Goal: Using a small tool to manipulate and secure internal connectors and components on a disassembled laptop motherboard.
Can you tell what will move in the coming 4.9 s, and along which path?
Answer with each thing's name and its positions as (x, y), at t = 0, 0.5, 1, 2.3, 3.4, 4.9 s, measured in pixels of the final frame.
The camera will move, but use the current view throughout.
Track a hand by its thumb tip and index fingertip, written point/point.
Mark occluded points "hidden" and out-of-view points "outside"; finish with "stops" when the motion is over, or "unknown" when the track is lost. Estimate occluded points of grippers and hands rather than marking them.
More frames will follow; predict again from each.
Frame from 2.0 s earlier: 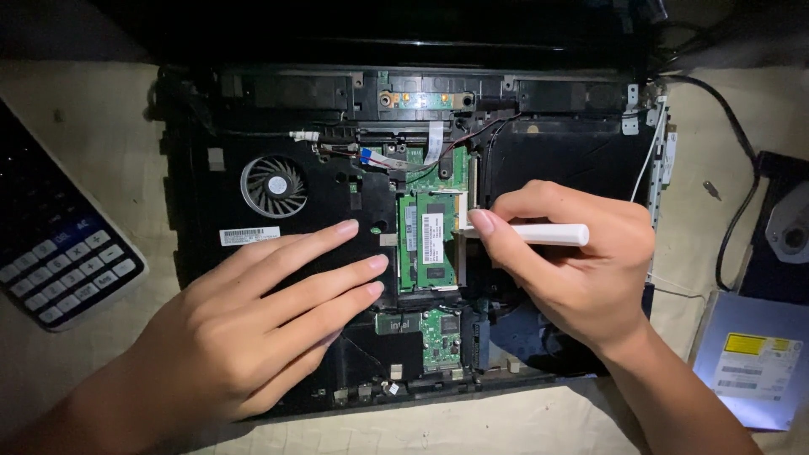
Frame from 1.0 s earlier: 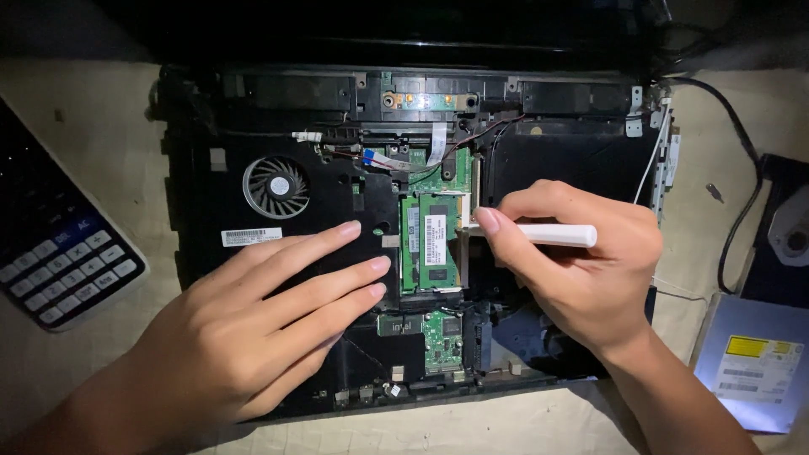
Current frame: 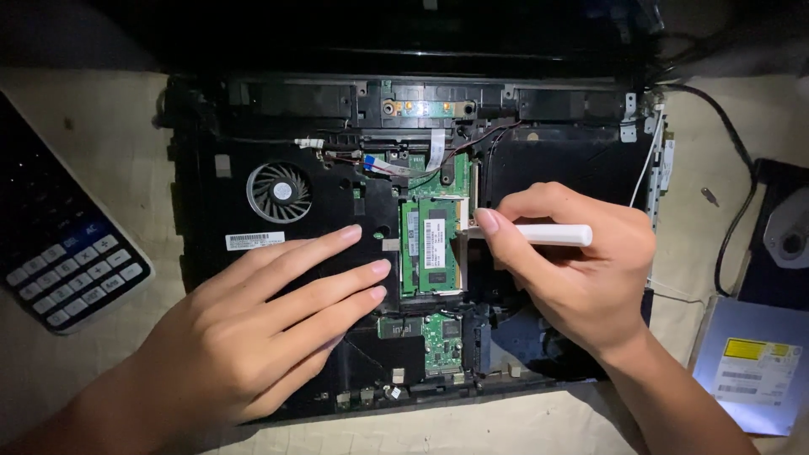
small white-handled precision tool: (526, 234) (527, 232) (525, 231) (526, 220) (523, 222) (526, 215)
right hand: (485, 212)/(494, 233) (487, 209)/(495, 228) (485, 209)/(494, 229) (484, 204)/(493, 219) (483, 206)/(494, 222) (485, 201)/(495, 212)

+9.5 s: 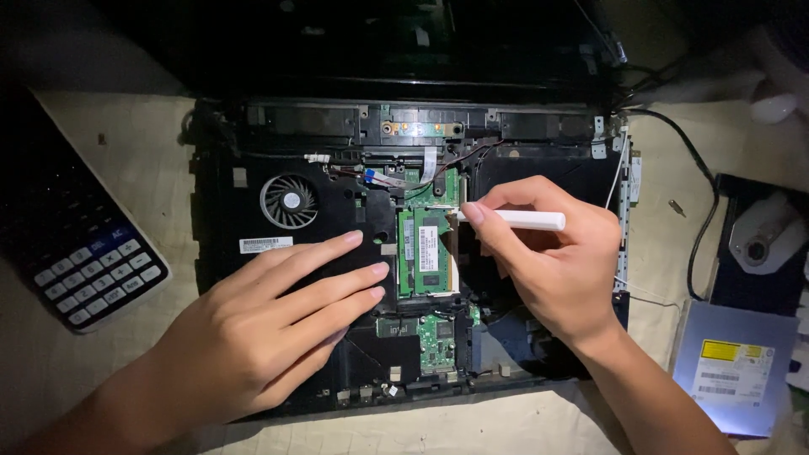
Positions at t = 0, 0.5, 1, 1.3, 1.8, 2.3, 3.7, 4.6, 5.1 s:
small white-handled precision tool: (508, 219) (509, 218) (508, 218) (511, 218) (508, 222) (507, 226) (462, 281) (455, 328) (507, 323)
right hand: (473, 208)/(481, 214) (474, 207)/(482, 214) (474, 206)/(481, 215) (475, 207)/(483, 216) (473, 207)/(481, 217) (471, 209)/(480, 215) (438, 257)/(459, 260) (428, 303)/(453, 305) (469, 280)/(482, 318)

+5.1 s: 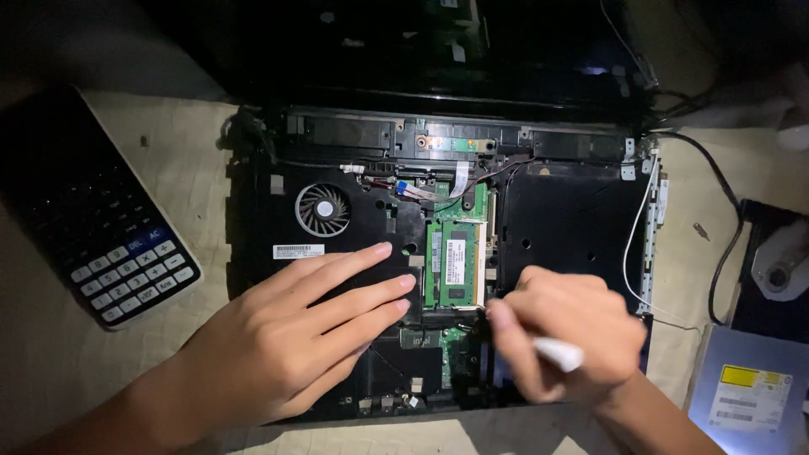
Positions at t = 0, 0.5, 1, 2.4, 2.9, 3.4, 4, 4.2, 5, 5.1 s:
small white-handled precision tool: (537, 341) (541, 273) (543, 264) (532, 263) stops
right hand: (501, 296)/(510, 333) (504, 261)/(526, 266) (505, 245)/(531, 268) (500, 249)/(506, 263) (499, 250)/(506, 263) (499, 250)/(506, 262) stops

